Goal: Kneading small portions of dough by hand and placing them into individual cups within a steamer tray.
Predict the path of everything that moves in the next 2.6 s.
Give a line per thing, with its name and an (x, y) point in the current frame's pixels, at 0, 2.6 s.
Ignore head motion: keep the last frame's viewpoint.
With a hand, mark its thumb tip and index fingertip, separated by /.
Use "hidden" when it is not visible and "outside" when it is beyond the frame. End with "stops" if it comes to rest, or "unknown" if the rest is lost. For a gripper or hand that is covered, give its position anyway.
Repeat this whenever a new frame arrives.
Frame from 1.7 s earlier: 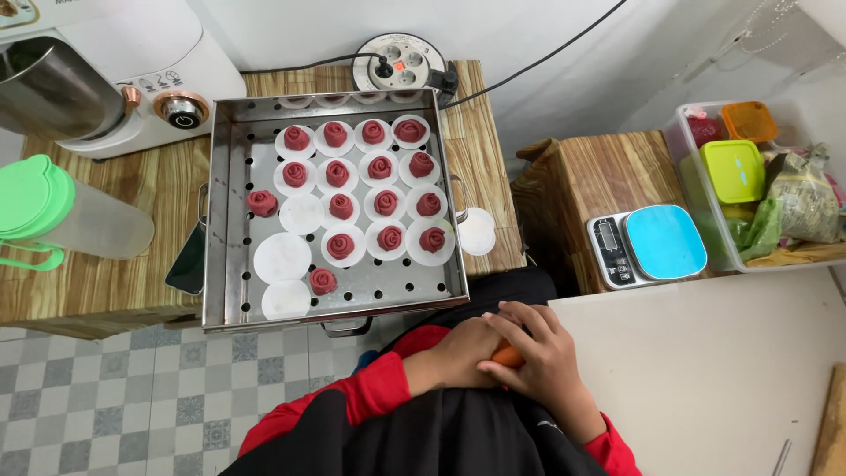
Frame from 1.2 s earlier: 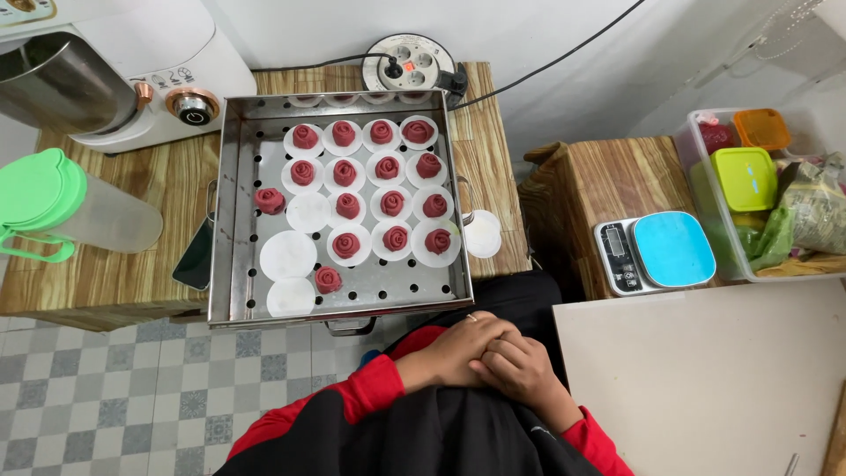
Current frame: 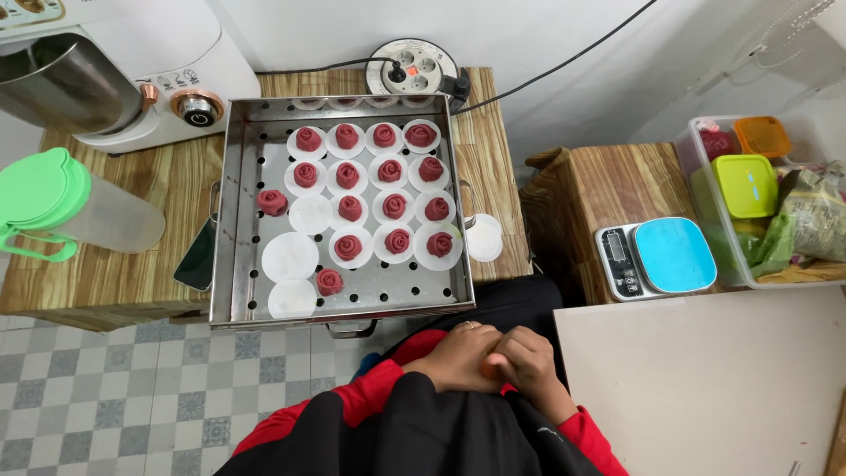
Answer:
large orange dough lump: (492, 370) (496, 351)
right hand: (492, 359)/(498, 358) (576, 416)/(589, 377)

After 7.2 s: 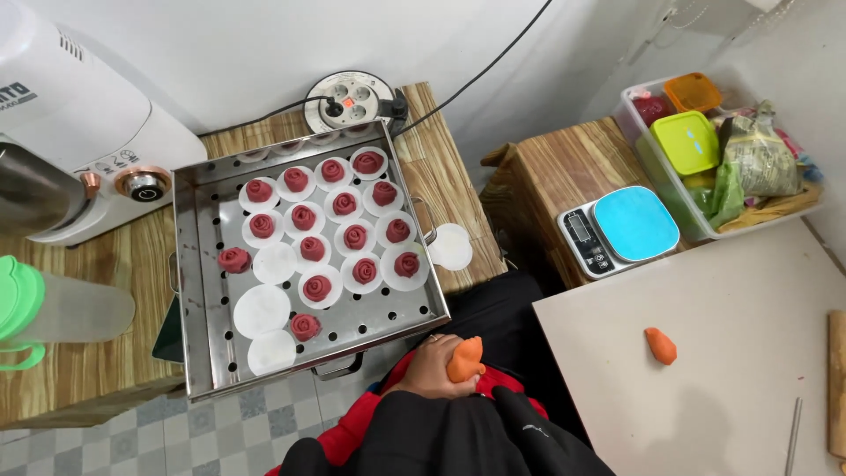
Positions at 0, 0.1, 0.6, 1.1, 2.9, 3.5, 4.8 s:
large orange dough lump: (464, 360) (464, 360) (475, 363) (480, 382) (485, 358) (492, 356) (468, 369)
left hand: (478, 379)/(461, 361) (477, 379)/(460, 360) (488, 382)/(471, 363) (487, 384)/(481, 371) (492, 379)/(480, 354) (502, 394)/(495, 366) (482, 370)/(481, 357)

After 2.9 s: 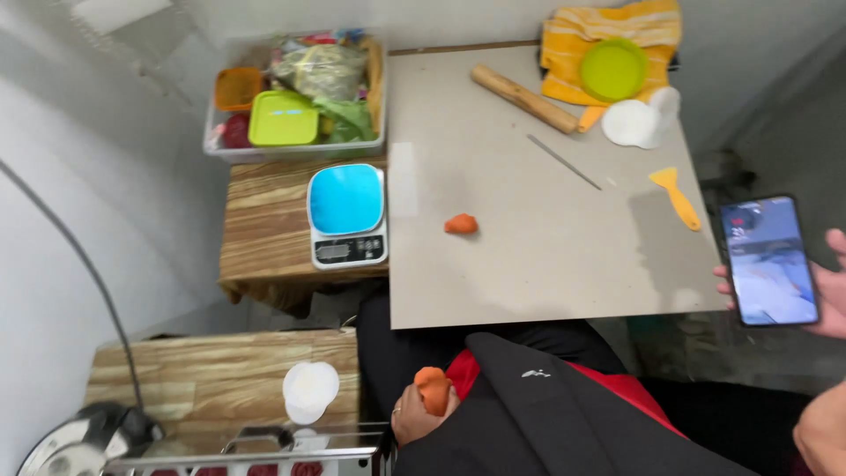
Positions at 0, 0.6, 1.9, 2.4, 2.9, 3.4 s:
large orange dough lump: (431, 390) (430, 388) (430, 439) (442, 426) (452, 414) (419, 473)
left hand: (452, 391)/(426, 394) (467, 391)/(440, 386) (437, 415)/(427, 404) (447, 402)/(448, 402) (466, 407)/(451, 412) (433, 471)/(427, 462)

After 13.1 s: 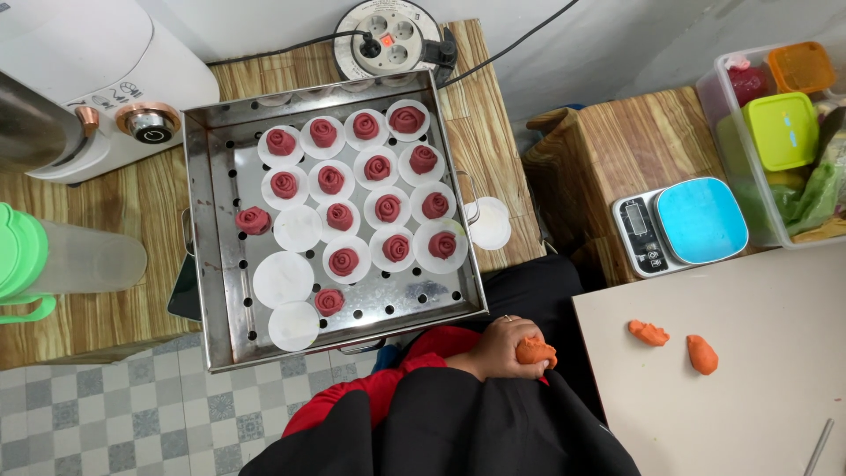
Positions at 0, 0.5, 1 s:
large orange dough lump: (534, 352) (533, 351) (540, 308)
left hand: (547, 365)/(539, 351) (547, 358)/(542, 347) (574, 310)/(553, 287)

